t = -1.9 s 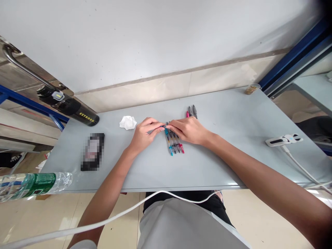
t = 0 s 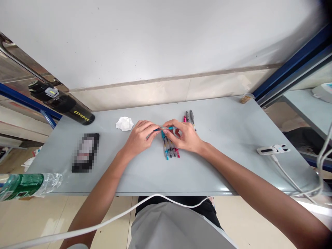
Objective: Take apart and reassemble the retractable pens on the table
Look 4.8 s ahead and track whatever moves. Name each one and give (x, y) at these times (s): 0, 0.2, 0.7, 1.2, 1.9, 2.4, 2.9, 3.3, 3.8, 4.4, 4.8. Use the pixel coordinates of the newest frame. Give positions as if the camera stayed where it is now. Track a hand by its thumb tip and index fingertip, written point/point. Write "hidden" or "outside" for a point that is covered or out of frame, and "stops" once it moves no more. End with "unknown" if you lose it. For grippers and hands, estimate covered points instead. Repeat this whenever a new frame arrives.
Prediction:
teal retractable pen: (164, 129) (162, 128) (164, 128) (166, 126) (191, 120) (204, 114) (201, 114) (205, 111) (204, 118) (203, 127) (200, 128)
teal retractable pen: (164, 145) (164, 145) (164, 145) (164, 145) (164, 145) (164, 145) (161, 146) (157, 147) (161, 145) stops
right hand: (165, 132)/(164, 128) (165, 130)/(163, 126) (164, 127)/(170, 134) (164, 125)/(169, 131) (194, 97)/(197, 112) (215, 91)/(212, 109) (216, 90)/(212, 109) (221, 80)/(218, 95) (215, 132)/(212, 135) (200, 143)/(202, 143) (197, 131)/(198, 130)

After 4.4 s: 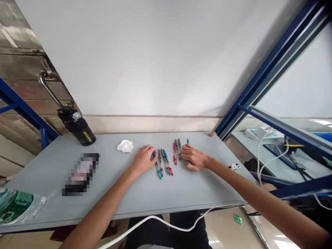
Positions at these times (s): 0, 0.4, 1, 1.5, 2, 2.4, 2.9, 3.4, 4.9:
teal retractable pen: (157, 165) (157, 164) (157, 164) (153, 163) (156, 151) (164, 145) (166, 146) (171, 149) (169, 152)
left hand: (156, 154)/(155, 154) (155, 154)/(155, 154) (155, 154)/(154, 154) (153, 154)/(155, 150) (149, 140)/(149, 139) (154, 142)/(152, 142) (158, 145)/(154, 147) (160, 146)/(151, 156) (164, 154)/(163, 154)
right hand: (187, 163)/(188, 162) (184, 153)/(184, 153) (175, 142)/(177, 137) (177, 142)/(176, 135) (173, 146)/(172, 141) (175, 144)/(173, 140) (172, 150)/(170, 148) (174, 150)/(170, 151) (171, 154)/(167, 152)

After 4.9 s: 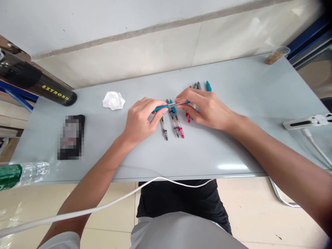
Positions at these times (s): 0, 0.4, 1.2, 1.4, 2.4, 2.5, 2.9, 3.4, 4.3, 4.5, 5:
teal retractable pen: (175, 104) (175, 107) (175, 108) (175, 107) (179, 93) (178, 93) (180, 92) (179, 92) (176, 108) stops
left hand: (167, 109)/(167, 109) (164, 107)/(158, 119) (169, 111)/(168, 110) (169, 112)/(166, 112) (158, 105)/(165, 100) (158, 104)/(165, 99) (158, 105)/(166, 99) (157, 104)/(166, 98) (170, 114)/(171, 110) stops
right hand: (182, 109)/(173, 106) (178, 113)/(168, 109) (178, 112)/(168, 109) (178, 111)/(170, 110) (194, 93)/(181, 91) (194, 94)/(182, 89) (193, 94)/(182, 84) (195, 93)/(184, 90) (178, 113)/(172, 111) stops

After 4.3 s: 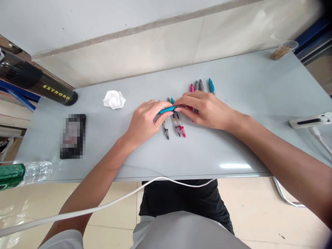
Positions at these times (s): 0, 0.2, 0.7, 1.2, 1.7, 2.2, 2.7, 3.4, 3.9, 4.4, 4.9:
teal retractable pen: (177, 107) (178, 107) (177, 107) (178, 109) (178, 107) (178, 106) (177, 107) (178, 106) (178, 106) (179, 108) (201, 81)
right hand: (179, 111)/(174, 109) (180, 111)/(173, 109) (179, 112)/(173, 109) (178, 114)/(176, 111) (179, 111)/(177, 110) (179, 112)/(174, 107) (180, 112)/(175, 110) (180, 112)/(176, 109) (179, 111)/(177, 110) (179, 113)/(178, 113) (212, 59)/(207, 77)

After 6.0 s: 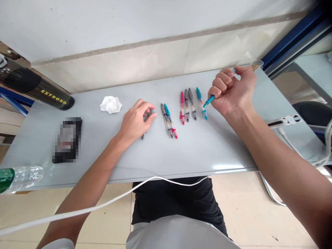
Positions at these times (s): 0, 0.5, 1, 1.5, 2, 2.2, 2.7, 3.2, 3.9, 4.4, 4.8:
teal retractable pen: (202, 104) (202, 104) (202, 104) (202, 104) (202, 104) (202, 104) (195, 105) (194, 98) stops
teal retractable pen: (222, 86) (215, 84) (195, 71) (196, 74) (201, 88) (207, 96) (199, 103) (201, 90) stops
gray retractable pen: (146, 123) (146, 122) (145, 114) (143, 113) (144, 112) (143, 111) (145, 112) (157, 104) (170, 100) (169, 103) (166, 104)
left hand: (156, 114)/(155, 112) (153, 114)/(154, 108) (149, 109)/(153, 103) (146, 101)/(147, 92) (148, 100)/(146, 91) (146, 99)/(144, 90) (146, 99)/(145, 91) (145, 96)/(139, 95) (155, 104)/(146, 108) (153, 103)/(138, 119) (148, 97)/(140, 118)
right hand: (234, 67)/(229, 81) (234, 56)/(219, 80) (215, 62)/(200, 71) (195, 79)/(191, 74) (202, 96)/(197, 92) (201, 99)/(198, 89) (188, 101)/(191, 85) (184, 98)/(180, 90) (180, 102)/(172, 102) (181, 103)/(172, 103) (180, 104)/(169, 102)

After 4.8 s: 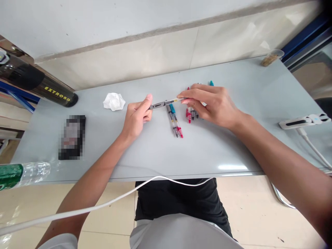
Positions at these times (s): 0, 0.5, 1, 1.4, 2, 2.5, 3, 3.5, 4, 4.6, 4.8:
gray retractable pen: (172, 101) (175, 95) (173, 98) (174, 100) (173, 104) (172, 106) (172, 102) (173, 99) (173, 101) (174, 108) (175, 107)
left hand: (152, 94)/(144, 116) (158, 99)/(151, 98) (165, 104)/(158, 100) (159, 97)/(156, 115) (166, 105)/(164, 110) (167, 106)/(162, 114) (157, 95)/(155, 109) (151, 92)/(153, 104) (159, 98)/(157, 103) (171, 113)/(168, 110) (172, 113)/(167, 104)
right hand: (187, 102)/(175, 98) (189, 103)/(178, 95) (185, 103)/(181, 98) (184, 104)/(178, 99) (181, 109)/(172, 106) (180, 111)/(175, 108) (183, 105)/(177, 104) (186, 102)/(180, 100) (182, 107)/(176, 101) (178, 114)/(173, 110) (179, 113)/(173, 109)

